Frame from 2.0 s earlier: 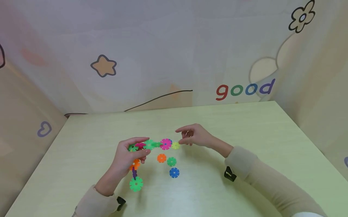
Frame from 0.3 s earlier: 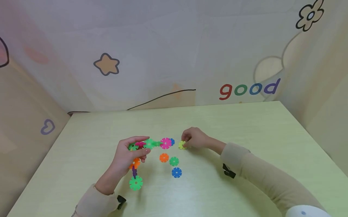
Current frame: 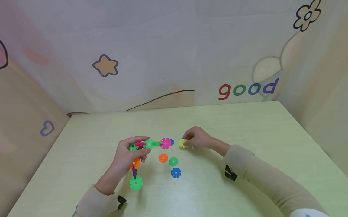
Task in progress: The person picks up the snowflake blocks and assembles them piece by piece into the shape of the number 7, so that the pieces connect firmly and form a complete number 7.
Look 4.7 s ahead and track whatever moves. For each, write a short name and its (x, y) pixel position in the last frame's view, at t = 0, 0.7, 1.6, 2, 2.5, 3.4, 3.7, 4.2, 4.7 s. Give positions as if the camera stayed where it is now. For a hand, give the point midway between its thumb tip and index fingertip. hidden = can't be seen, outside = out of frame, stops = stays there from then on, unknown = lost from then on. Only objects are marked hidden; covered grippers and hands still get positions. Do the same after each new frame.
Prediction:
multicolored snowflake block assembly: (149, 144) (151, 143) (153, 144) stops
left hand: (153, 142) (154, 141) (157, 142) (158, 142) (158, 142) (160, 143) (158, 142) stops

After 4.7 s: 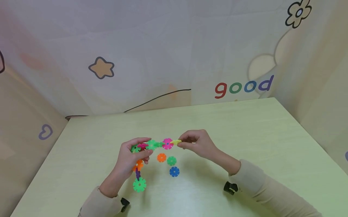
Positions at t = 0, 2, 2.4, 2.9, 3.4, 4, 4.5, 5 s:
multicolored snowflake block assembly: (152, 145) (147, 137) (148, 138) (148, 138) (148, 139) (149, 140) (150, 142) (150, 143)
yellow snowflake block: (176, 142) (170, 133) (170, 135) (171, 135) (171, 135) (172, 137) (174, 139) (174, 141)
blue snowflake block: (175, 172) (177, 177) (179, 175) (179, 168) (180, 159) (182, 146) (184, 139) (184, 140)
left hand: (155, 143) (151, 135) (151, 136) (152, 137) (152, 137) (152, 138) (153, 140) (154, 141)
right hand: (179, 141) (179, 172) (181, 169) (178, 162) (180, 155) (183, 144) (185, 137) (184, 137)

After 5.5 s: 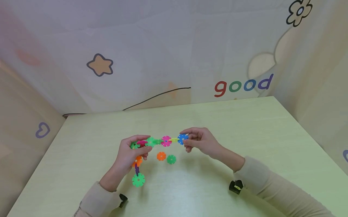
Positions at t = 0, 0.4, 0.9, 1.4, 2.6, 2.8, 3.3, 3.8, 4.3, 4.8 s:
multicolored snowflake block assembly: (151, 142) (150, 141) (152, 143) (157, 151) (147, 160) stops
yellow snowflake block: (174, 140) (173, 139) (174, 137) (177, 139) (166, 144) stops
blue snowflake block: (183, 139) (181, 138) (182, 136) (184, 137) (172, 140) (172, 139) (173, 141) stops
blue snowflake block: (167, 141) (167, 141) (167, 141) (167, 141) (167, 141) (167, 141) (167, 141) (170, 138) (173, 131) (179, 131)
left hand: (154, 140) (154, 140) (154, 140) (158, 146) (160, 150) stops
right hand: (183, 136) (181, 136) (182, 133) (183, 133) (176, 130) (174, 130) (172, 133) (173, 135) (174, 128) (181, 127)

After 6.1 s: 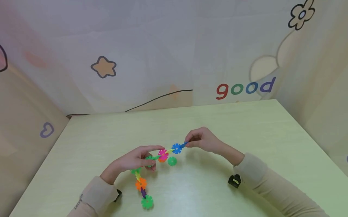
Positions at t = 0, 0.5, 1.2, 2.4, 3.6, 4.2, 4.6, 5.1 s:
multicolored snowflake block assembly: (150, 161) (149, 153) (155, 154) (153, 153) (148, 145) stops
yellow snowflake block: (170, 151) (168, 150) (164, 154) (160, 153) (155, 145) stops
blue snowflake block: (176, 149) (174, 149) (171, 152) (167, 153) (161, 144) stops
blue snowflake block: (184, 145) (182, 147) (179, 150) (175, 149) (167, 142) (169, 142) stops
green snowflake block: (172, 161) (172, 161) (172, 161) (172, 161) (174, 161) (179, 158) (181, 149) (181, 141)
left hand: (163, 153) (165, 148) (173, 151) (170, 150) (165, 142) stops
right hand: (186, 142) (185, 144) (182, 148) (178, 148) (175, 158) (180, 155) (181, 146) (182, 138)

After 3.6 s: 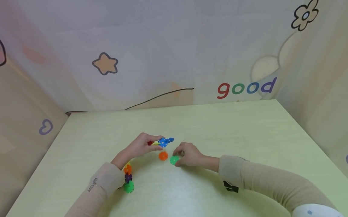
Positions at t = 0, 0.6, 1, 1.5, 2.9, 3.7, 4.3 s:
green snowflake block: (175, 160) (180, 157) (183, 148) (183, 140) (179, 139) stops
right hand: (175, 157) (181, 153) (182, 145) (183, 137) (178, 136) stops

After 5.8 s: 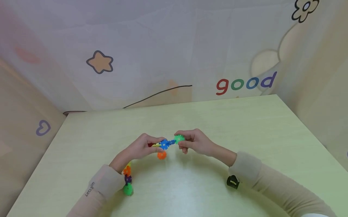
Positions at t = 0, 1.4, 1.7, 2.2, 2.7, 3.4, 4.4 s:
multicolored snowflake block assembly: (150, 145) (149, 144) (150, 145) (150, 146) (144, 140) (144, 136) (144, 137)
yellow snowflake block: (157, 145) (156, 145) (158, 145) (157, 146) (150, 140) stops
blue snowflake block: (164, 145) (164, 145) (165, 145) (164, 145) (157, 138) stops
blue snowflake block: (172, 142) (172, 143) (173, 143) (172, 143) (164, 135) stops
green snowflake block: (179, 140) (179, 140) (180, 140) (180, 139) (171, 132) stops
orange snowflake block: (162, 155) (162, 155) (162, 155) (162, 155) (162, 155) (162, 155) (162, 162)
left hand: (167, 143) (167, 142) (168, 143) (168, 143) (161, 137) stops
right hand: (178, 138) (176, 137) (178, 137) (180, 136) (178, 147) (165, 151) (167, 158)

